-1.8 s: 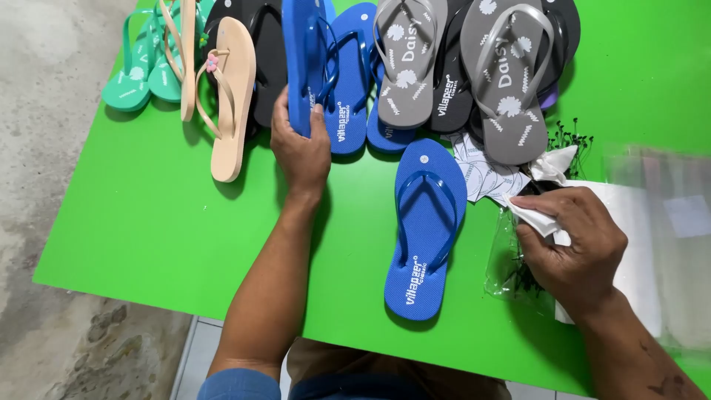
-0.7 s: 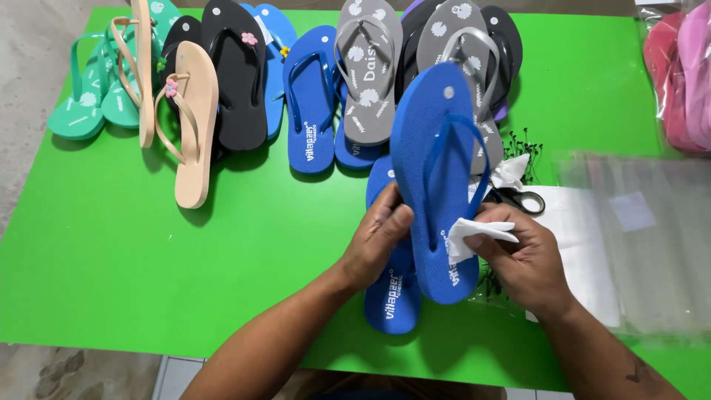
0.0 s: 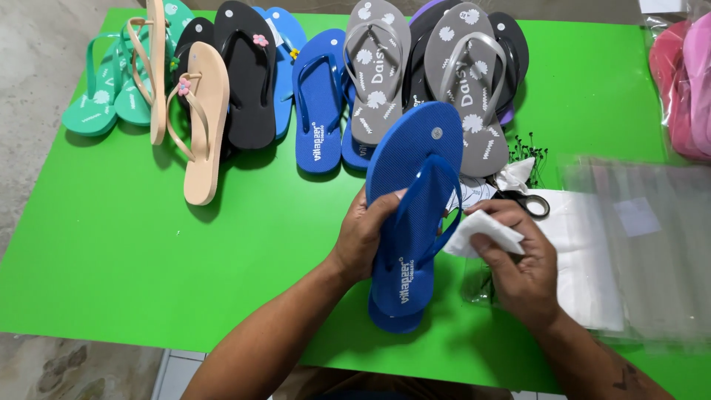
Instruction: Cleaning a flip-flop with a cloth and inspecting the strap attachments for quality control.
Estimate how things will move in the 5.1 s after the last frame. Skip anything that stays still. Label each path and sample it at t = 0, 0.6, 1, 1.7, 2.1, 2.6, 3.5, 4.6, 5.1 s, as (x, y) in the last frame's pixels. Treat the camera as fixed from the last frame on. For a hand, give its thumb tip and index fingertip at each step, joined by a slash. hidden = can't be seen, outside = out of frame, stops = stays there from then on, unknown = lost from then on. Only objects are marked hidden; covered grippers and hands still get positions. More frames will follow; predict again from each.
blue flip-flop: (413, 208) (429, 227) (423, 222) (422, 190) (439, 111) (450, 150) (424, 133) (417, 126) (417, 126)
white cloth: (483, 232) (513, 229) (525, 201) (478, 162) (515, 146) (547, 125) (495, 164) (483, 169) (458, 188)
left hand: (420, 191)/(424, 184) (439, 230)/(439, 203) (411, 198)/(441, 205) (401, 154)/(438, 160) (410, 65)/(455, 65) (446, 111)/(454, 104) (432, 97)/(431, 86) (421, 87)/(397, 66) (413, 85)/(414, 63)
right hand: (478, 237)/(481, 234) (507, 235)/(502, 224) (520, 198)/(509, 189) (466, 161)/(467, 145) (502, 136)/(506, 123) (541, 117)/(535, 107) (472, 153)/(484, 137) (464, 162)/(459, 148) (455, 194)/(438, 173)

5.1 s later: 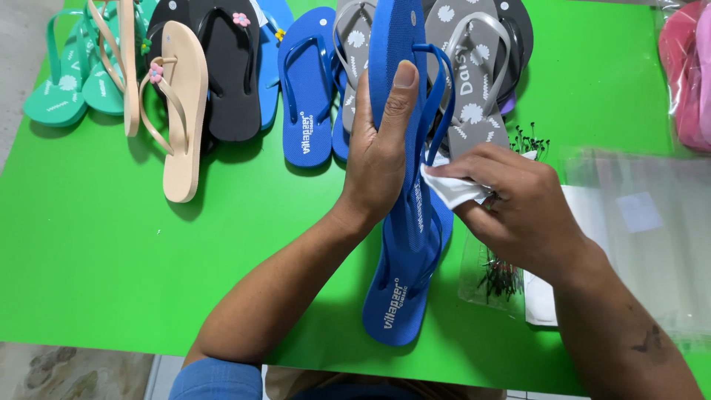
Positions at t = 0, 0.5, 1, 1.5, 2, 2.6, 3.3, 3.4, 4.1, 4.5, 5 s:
blue flip-flop: (409, 120) (450, 145) (436, 122) (446, 131) (448, 142) (423, 143) (445, 154) (441, 142) (421, 136) (443, 149) (421, 139)
white cloth: (453, 187) (531, 125) (454, 188) (506, 132) (498, 141) (448, 177) (513, 139) (486, 161) (494, 167) (512, 143) (439, 200)
left hand: (404, 75)/(407, 47) (452, 106)/(450, 81) (430, 91)/(422, 73) (438, 106)/(440, 58) (438, 95)/(457, 72) (396, 72)/(430, 82) (457, 109)/(448, 81) (445, 102)/(435, 79) (409, 74)/(422, 59) (450, 102)/(457, 79) (406, 74)/(432, 81)
right hand: (449, 192)/(432, 169) (501, 122)/(503, 103) (458, 177)/(442, 160) (493, 138)/(486, 122) (487, 151)/(479, 131) (435, 182)/(433, 186) (510, 136)/(491, 117) (498, 163)/(472, 134) (484, 165)/(474, 147) (504, 136)/(494, 116) (441, 198)/(421, 180)

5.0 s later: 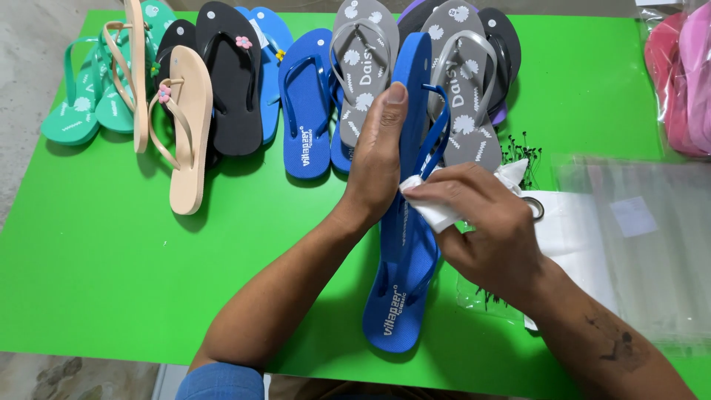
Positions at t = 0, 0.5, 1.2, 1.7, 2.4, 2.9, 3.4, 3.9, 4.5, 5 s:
blue flip-flop: (412, 150) (441, 150) (423, 160) (450, 160) (468, 176) (457, 164) (467, 174) (459, 169) (441, 175) (440, 174)
white cloth: (431, 207) (495, 140) (504, 138) (563, 103) (535, 126) (474, 184) (541, 126) (505, 173) (544, 119) (550, 121)
left hand: (394, 91)/(421, 95) (428, 116)/(448, 93) (399, 105)/(431, 113) (481, 167)/(471, 148) (493, 208)/(479, 143) (480, 200)/(480, 149) (496, 208)/(487, 145) (497, 205)/(484, 149) (438, 185)/(449, 167) (429, 185)/(442, 167)
right hand: (433, 205)/(413, 188) (480, 148)/(474, 126) (499, 140)/(501, 133) (555, 103)/(569, 102) (522, 124)/(531, 106) (470, 175)/(459, 166) (533, 121)/(527, 108) (497, 171)/(490, 156) (562, 104)/(522, 107) (584, 124)/(538, 103)

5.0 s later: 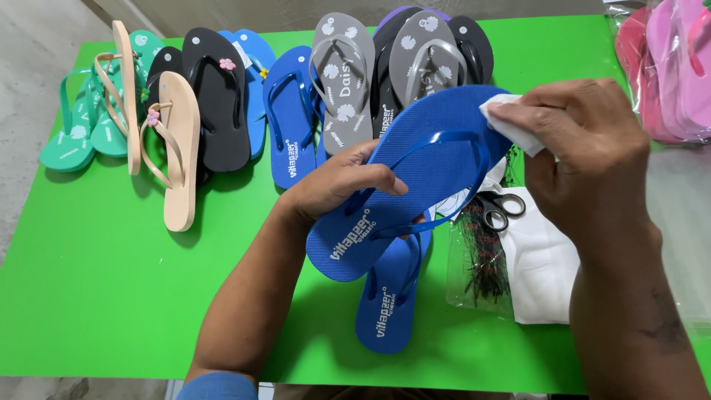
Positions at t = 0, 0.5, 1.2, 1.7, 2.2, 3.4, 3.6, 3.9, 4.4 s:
blue flip-flop: (413, 178) (436, 170) (432, 162) (427, 150) (431, 161) (384, 134) (399, 142) (427, 150) (405, 135)
white cloth: (512, 121) (533, 103) (503, 121) (460, 180) (493, 140) (480, 115) (500, 116) (453, 145) (426, 181)
left hand: (403, 188)/(416, 171) (448, 191)/(453, 141) (468, 200)/(434, 120) (461, 196)/(438, 124) (387, 130)/(435, 128) (374, 130)/(403, 121) (354, 128)/(424, 118) (379, 142)/(438, 126) (356, 130)/(410, 110)
right hand: (544, 122)/(498, 104) (523, 101)/(536, 91) (493, 121)/(500, 121) (451, 183)/(455, 172) (481, 141)/(483, 128) (479, 120)/(491, 111) (492, 110)/(518, 113) (459, 143)/(460, 130) (437, 173)/(417, 158)

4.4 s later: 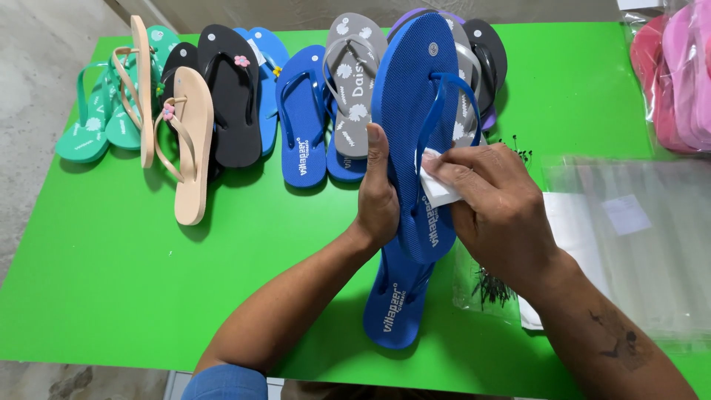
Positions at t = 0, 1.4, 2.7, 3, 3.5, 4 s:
blue flip-flop: (419, 136) (440, 152) (429, 140) (432, 140) (435, 139) (448, 151)
white cloth: (439, 181) (494, 147) (492, 133) (499, 132) (487, 141) (536, 113)
left hand: (371, 128)/(424, 111) (455, 185)/(448, 142) (445, 177)/(446, 146) (448, 184)/(457, 153) (451, 184)/(456, 156) (458, 199)/(458, 154)
right hand: (450, 174)/(431, 158) (457, 149)/(478, 144) (476, 134)/(484, 130) (477, 135)/(485, 111) (470, 152)/(487, 132) (513, 111)/(532, 101)

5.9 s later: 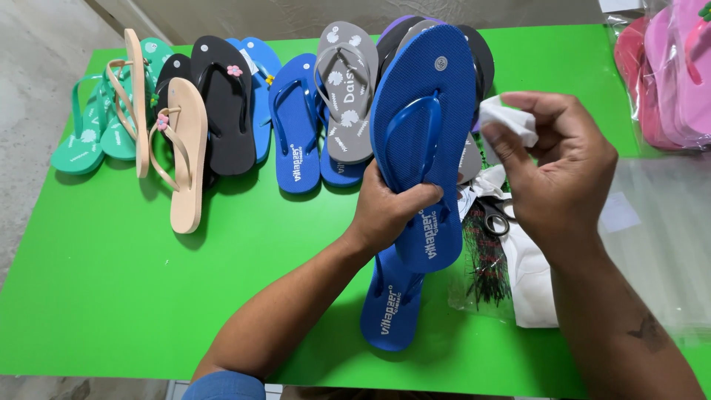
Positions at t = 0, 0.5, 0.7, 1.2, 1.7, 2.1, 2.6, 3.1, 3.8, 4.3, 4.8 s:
blue flip-flop: (423, 148) (436, 158) (426, 156) (430, 158) (420, 152) (416, 147) (403, 141) (394, 170) (388, 159) (372, 156) (371, 160)
white cloth: (507, 120) (542, 104) (494, 135) (553, 106) (459, 162) (454, 162) (479, 152) (455, 161) (404, 236) (391, 261) (417, 236)
left hand: (441, 189)/(446, 156) (449, 200)/(449, 164) (441, 189)/(450, 163) (393, 149)/(445, 138) (376, 146)/(426, 126) (373, 146)/(415, 120) (354, 137)/(425, 122) (372, 155)/(424, 161) (365, 178)/(404, 169) (358, 192)/(413, 188) (353, 189)/(406, 178)
right hand: (483, 125)/(507, 102) (515, 98)/(546, 91) (475, 142)/(496, 116) (527, 102)/(556, 77) (445, 164)/(455, 146) (438, 165)/(456, 154) (464, 156)/(479, 142) (438, 167)/(448, 154) (406, 235)/(398, 216) (395, 258)/(381, 242) (410, 238)/(407, 225)

